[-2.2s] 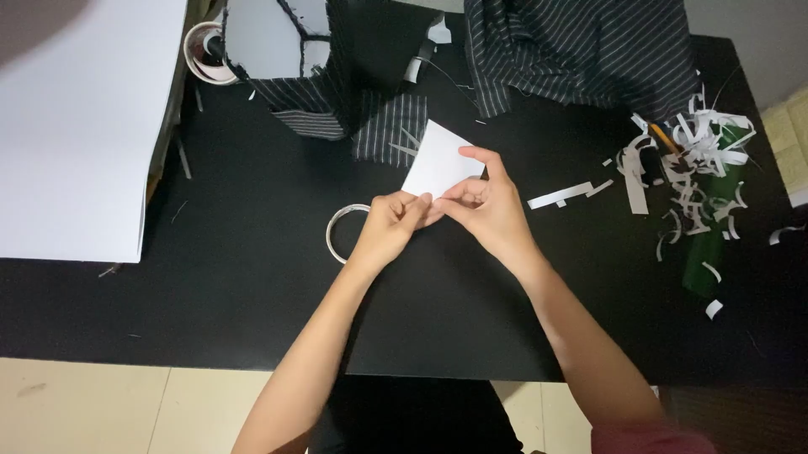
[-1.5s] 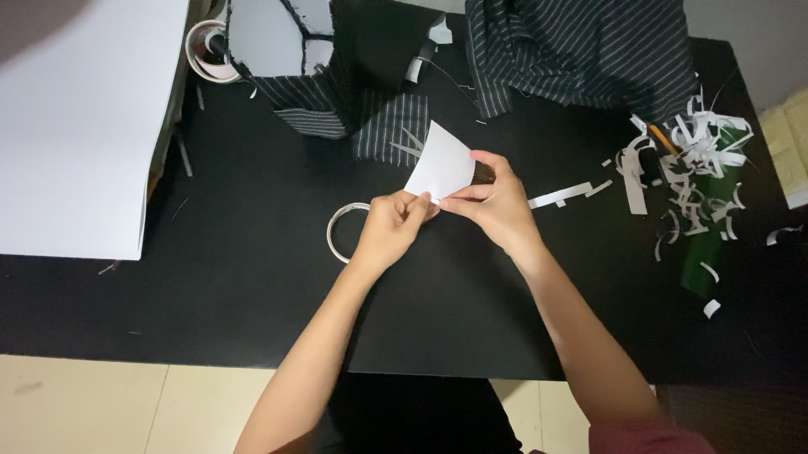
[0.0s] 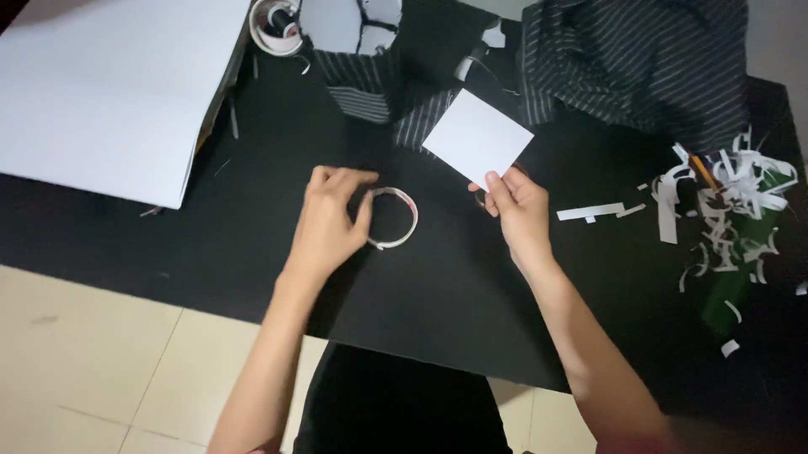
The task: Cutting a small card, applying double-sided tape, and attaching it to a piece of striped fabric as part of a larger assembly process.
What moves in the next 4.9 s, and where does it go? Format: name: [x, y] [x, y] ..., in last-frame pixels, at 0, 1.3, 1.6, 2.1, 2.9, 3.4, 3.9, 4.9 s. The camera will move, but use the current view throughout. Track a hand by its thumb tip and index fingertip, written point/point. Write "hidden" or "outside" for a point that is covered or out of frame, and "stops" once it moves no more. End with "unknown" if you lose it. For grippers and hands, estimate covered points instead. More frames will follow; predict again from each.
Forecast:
small white card: [477, 139] [448, 179] stops
thin roll of double-sided tape: [388, 218] [375, 125] [381, 125] [393, 138] [416, 155] [410, 153] [347, 157] [338, 154]
orange-handled scissors: [485, 197] [485, 197] [495, 160] [530, 147] [469, 192] [470, 193] [507, 170] [464, 203]
small white tape strip: hidden hidden hidden hidden hidden hidden [477, 115] [406, 156]
left hand: [369, 195]/[380, 179] [358, 131]/[371, 130] [377, 146]/[374, 106] [384, 151]/[388, 117] [409, 172]/[412, 131] [404, 173]/[405, 128] [378, 178]/[375, 160] [402, 159]/[405, 162]
right hand: [492, 174]/[480, 174] [512, 172]/[517, 161] [494, 198]/[513, 181] [521, 184]/[537, 191] [448, 232]/[481, 222] [452, 233]/[485, 237] [479, 201]/[522, 195] [482, 223]/[484, 200]

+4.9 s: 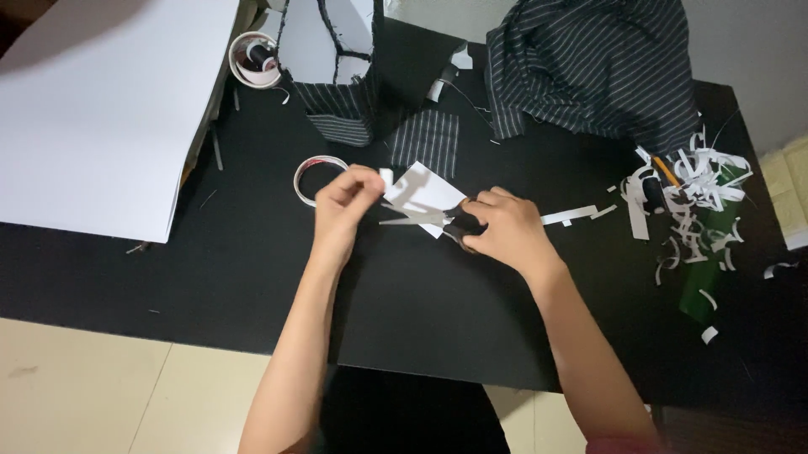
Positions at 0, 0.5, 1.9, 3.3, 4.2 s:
orange-handled scissors: [443, 221] [425, 222] [420, 226] [504, 168] [507, 164]
small white tape strip: [386, 179] [371, 167] [395, 176] [416, 196] [468, 190]
left hand: [383, 183]/[385, 185] [370, 177]/[366, 164] [396, 188]/[370, 149] [381, 181]/[405, 169] [418, 229]/[429, 205]
right hand: [465, 237]/[465, 214] [410, 248]/[415, 249] [403, 250]/[429, 267] [503, 195]/[528, 180] [475, 192]/[472, 190]

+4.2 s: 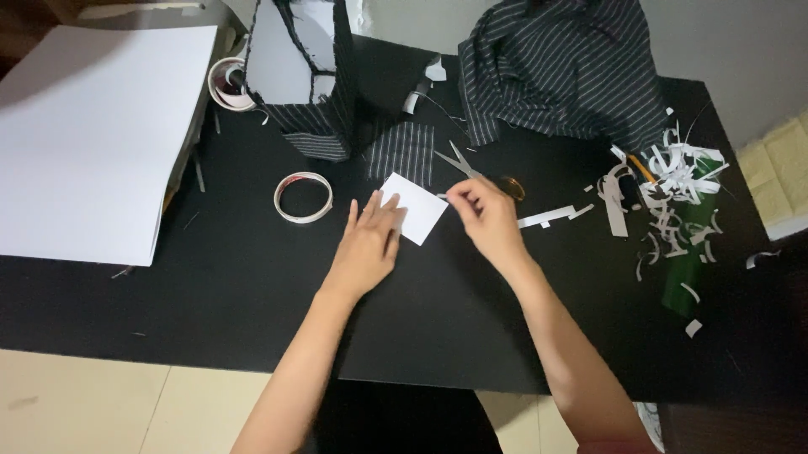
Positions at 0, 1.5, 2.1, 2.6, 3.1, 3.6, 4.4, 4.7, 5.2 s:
small white card: [412, 208] [426, 207] [425, 217] [421, 215] [416, 166] stops
small white tape strip: [443, 197] [454, 177] [472, 163] [469, 154] [469, 166] [427, 202] [430, 205] stops
left hand: [396, 237]/[406, 214] [402, 189]/[419, 184] [400, 198]/[410, 175] [397, 196]/[406, 173] [430, 195]/[436, 190] [418, 192]/[429, 201] [417, 194]/[429, 204] [418, 195]/[428, 204] [426, 202]/[429, 205]
right hand: [449, 198]/[446, 196] [461, 178]/[467, 162] [479, 175]/[480, 165] [459, 185]/[477, 160] [459, 187]/[477, 171] [436, 201]/[441, 198] stops

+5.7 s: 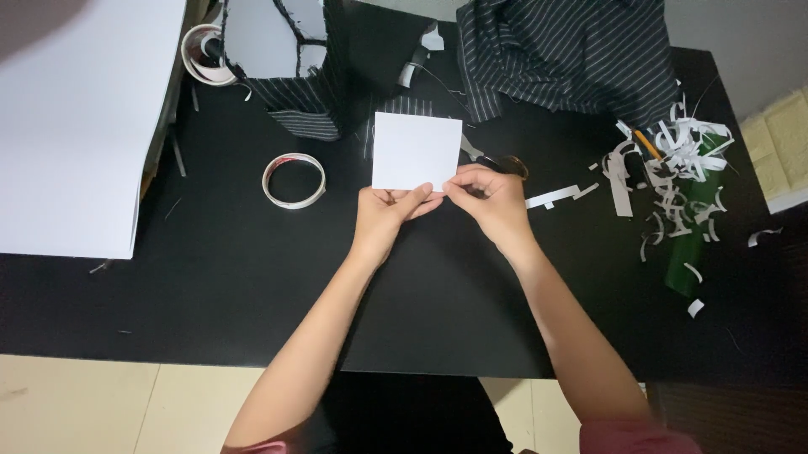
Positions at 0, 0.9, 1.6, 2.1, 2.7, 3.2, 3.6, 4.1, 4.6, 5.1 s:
small white card: [415, 153] [411, 151] [400, 230] [389, 250] stops
small white tape strip: hidden hidden [455, 128] [455, 128] [448, 120] [449, 111] [425, 171] [421, 188] [408, 204] [400, 214]
left hand: [427, 192]/[426, 188] [428, 175]/[426, 172] [304, 205]/[305, 184] [341, 198]/[355, 177] [336, 190]/[353, 172] [337, 193]/[351, 173] [366, 195]/[368, 176] [400, 250]/[378, 208] [396, 210]/[393, 195] [386, 207]/[385, 199]
right hand: [445, 187]/[447, 182] [428, 189]/[433, 178] [443, 209]/[439, 222] [460, 141]/[460, 134] [457, 125]/[457, 125] [458, 112]/[457, 113] [432, 177]/[432, 167] [423, 200]/[425, 184] [411, 218]/[412, 198] [408, 221]/[405, 209]

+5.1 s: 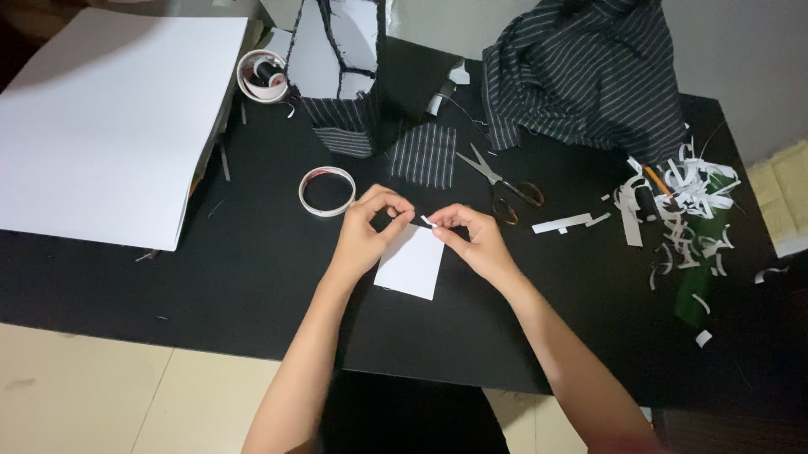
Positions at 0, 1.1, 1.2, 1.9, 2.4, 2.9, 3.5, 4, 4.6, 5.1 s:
small white card: [410, 261] [410, 261] [410, 261] [415, 248] [412, 235] [416, 253] [433, 170] [436, 179] [440, 188] [442, 190]
small white tape strip: [428, 222] [440, 200] [448, 180] [442, 186] [450, 174] [442, 177] [474, 167] [431, 213] [427, 228] [424, 232]
left hand: [414, 216]/[414, 209] [412, 236]/[405, 202] [420, 259]/[402, 215] [424, 245]/[402, 201] [415, 214]/[416, 212] [415, 224]/[414, 227] [411, 211]/[419, 204] [410, 219]/[414, 206] [418, 219]/[426, 213] [419, 221]/[426, 216]
right hand: [432, 231]/[430, 220] [450, 211]/[447, 202] [454, 210]/[455, 185] [436, 233]/[444, 183] [446, 217]/[455, 180] [440, 229]/[447, 184] [460, 208]/[476, 177] [438, 219]/[436, 218] [437, 234]/[437, 233] [437, 234]/[436, 233]

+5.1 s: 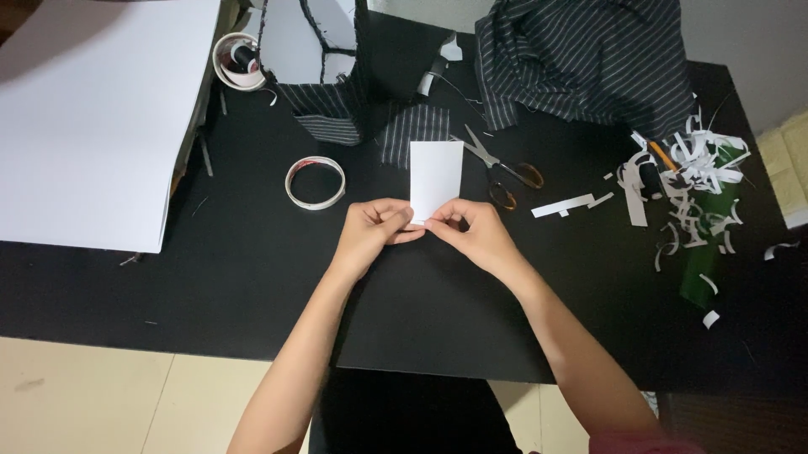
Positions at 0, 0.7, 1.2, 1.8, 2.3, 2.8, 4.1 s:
small white card: [436, 178] [432, 180] [436, 182] [434, 183] [434, 183] [438, 179] [417, 169]
left hand: [412, 212]/[420, 206] [413, 217]/[420, 207] [415, 222]/[420, 208] [415, 222]/[421, 210] [416, 222]/[422, 210] [425, 228]/[424, 208] [425, 217]/[426, 214]
right hand: [432, 225]/[431, 224] [433, 225]/[430, 224] [431, 226]/[431, 228] [430, 226]/[429, 225] [432, 226]/[431, 225] [428, 224]/[428, 225] [444, 200]/[440, 214]

